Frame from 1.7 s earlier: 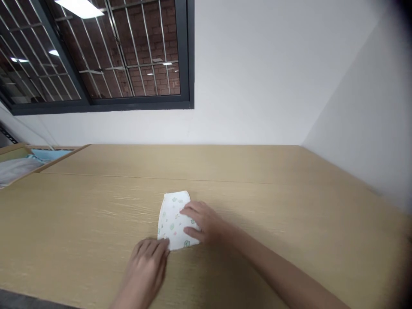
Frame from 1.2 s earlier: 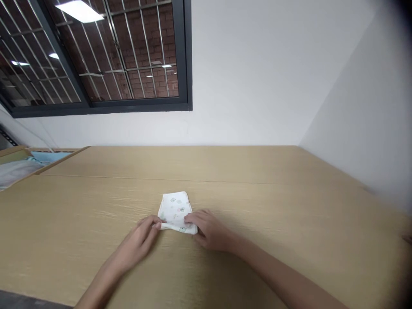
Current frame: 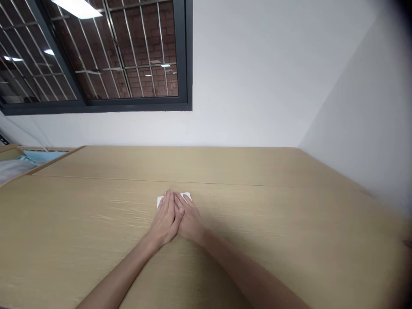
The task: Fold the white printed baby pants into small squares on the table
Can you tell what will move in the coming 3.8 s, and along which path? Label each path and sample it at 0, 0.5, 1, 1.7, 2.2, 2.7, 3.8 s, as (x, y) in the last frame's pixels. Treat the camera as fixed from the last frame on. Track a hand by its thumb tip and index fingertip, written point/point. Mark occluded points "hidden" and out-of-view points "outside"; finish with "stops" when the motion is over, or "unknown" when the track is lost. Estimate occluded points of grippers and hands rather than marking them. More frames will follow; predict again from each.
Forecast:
left hand: (181, 210)/(174, 192) (172, 212)/(163, 194) (174, 221)/(171, 203) (167, 208)/(166, 198) (180, 221)/(180, 209) unknown
right hand: (169, 215)/(166, 196) (175, 213)/(182, 191) (184, 218)/(177, 196) (182, 187)/(187, 178) (175, 188)/(174, 178) (164, 225)/(156, 221) (188, 189)/(185, 184)

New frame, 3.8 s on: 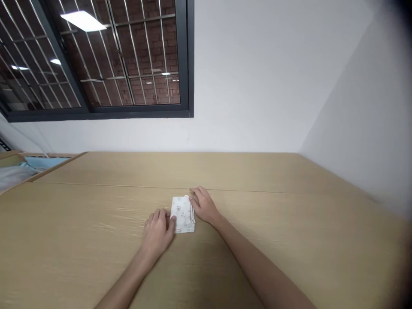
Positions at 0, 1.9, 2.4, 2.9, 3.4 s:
white printed baby pants: (183, 215) hidden outside outside (177, 255)

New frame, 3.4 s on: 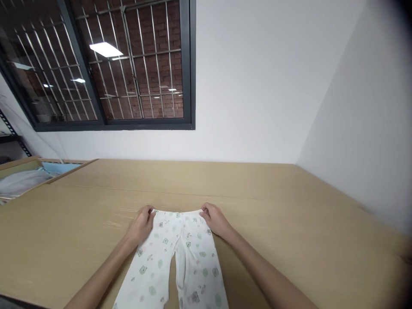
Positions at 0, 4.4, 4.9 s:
white printed baby pants: (176, 253) (155, 249) (175, 248)
right hand: (202, 212)/(202, 214) (161, 209)/(160, 198) (176, 207)/(173, 196)

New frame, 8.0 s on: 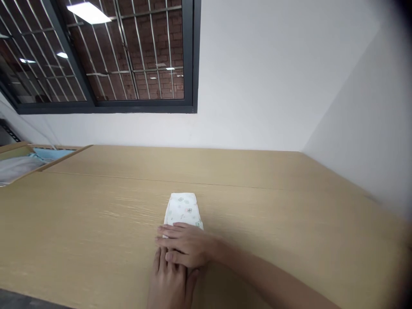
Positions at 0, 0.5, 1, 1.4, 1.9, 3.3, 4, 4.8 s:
white printed baby pants: (183, 216) (183, 216) (184, 221) (186, 213) (184, 205) (185, 203) (187, 202) (191, 205)
left hand: (188, 268)/(184, 248) (185, 265)/(184, 240) (167, 250)/(176, 240) (170, 230)/(172, 229) (171, 199)/(169, 198) (183, 207)/(170, 192) (182, 213)/(181, 196) (182, 214)/(180, 202)
right hand: (166, 259)/(154, 242) (177, 213)/(170, 198) (184, 211)/(180, 205) (196, 238)/(192, 231) (193, 194)/(194, 197) (185, 208)/(189, 190) (194, 209)/(189, 191) (195, 197)/(202, 189)

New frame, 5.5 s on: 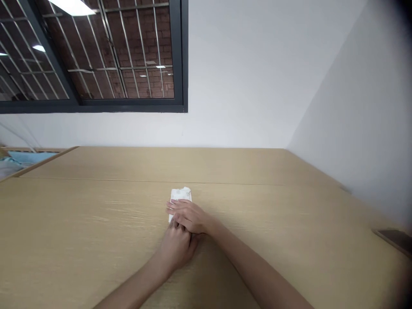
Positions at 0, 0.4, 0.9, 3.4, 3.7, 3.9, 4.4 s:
white printed baby pants: (181, 202) (178, 206) (181, 205) outside (144, 298) (169, 255) (179, 235)
left hand: (197, 235)/(194, 222) (195, 235)/(189, 213) (172, 207)/(170, 209) unknown
right hand: (173, 216)/(164, 211) (180, 199)/(174, 190) (187, 190)/(185, 180) (137, 303)/(143, 283) (199, 216)/(187, 211) (202, 192)/(196, 186) (201, 185)/(196, 185)

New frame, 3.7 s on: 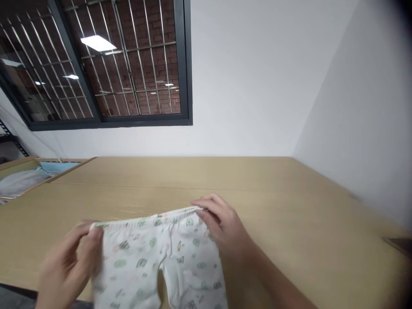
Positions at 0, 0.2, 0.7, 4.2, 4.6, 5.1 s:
white printed baby pants: (159, 260) (177, 244) (185, 237) (155, 221) (155, 221) (162, 233)
left hand: (107, 227)/(108, 229) (137, 206)/(138, 207) (162, 192)/(164, 196) unknown
right hand: (200, 209)/(191, 206) (205, 194)/(200, 189) (206, 191)/(202, 191) (127, 301)/(114, 277) (153, 236)/(147, 221) (168, 198)/(167, 188)

